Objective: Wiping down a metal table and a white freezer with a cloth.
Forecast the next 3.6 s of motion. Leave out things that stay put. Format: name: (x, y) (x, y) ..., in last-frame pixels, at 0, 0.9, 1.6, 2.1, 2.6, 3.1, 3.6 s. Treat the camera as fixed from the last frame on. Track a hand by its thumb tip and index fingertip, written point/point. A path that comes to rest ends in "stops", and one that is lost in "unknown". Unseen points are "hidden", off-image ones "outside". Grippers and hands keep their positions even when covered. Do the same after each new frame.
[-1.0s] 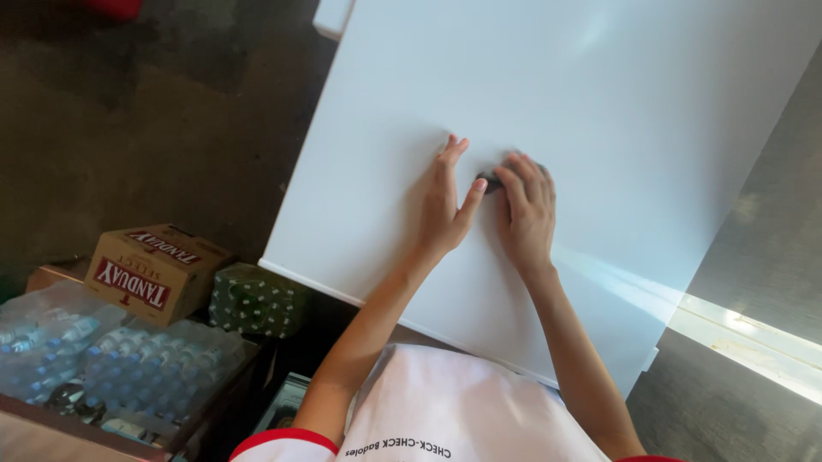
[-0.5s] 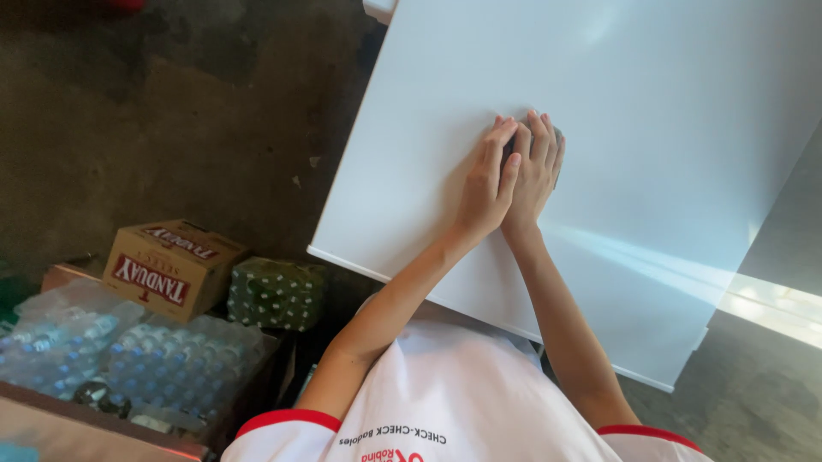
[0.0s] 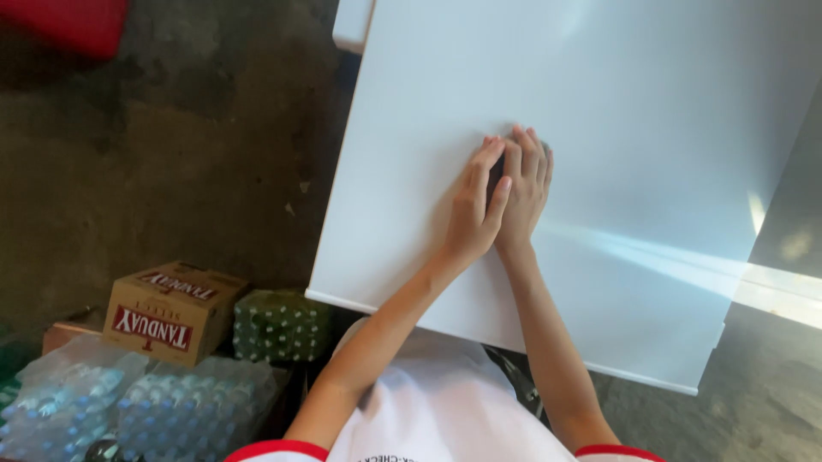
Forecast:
grey cloth: (514, 167) (469, 130) (537, 16) (527, 5) outside outside outside
left hand: (506, 177)/(500, 142) (441, 121)/(463, 96) outside outside outside outside outside
right hand: (491, 152)/(502, 135) (450, 111)/(472, 106) outside (525, 10)/(537, 2) outside outside outside

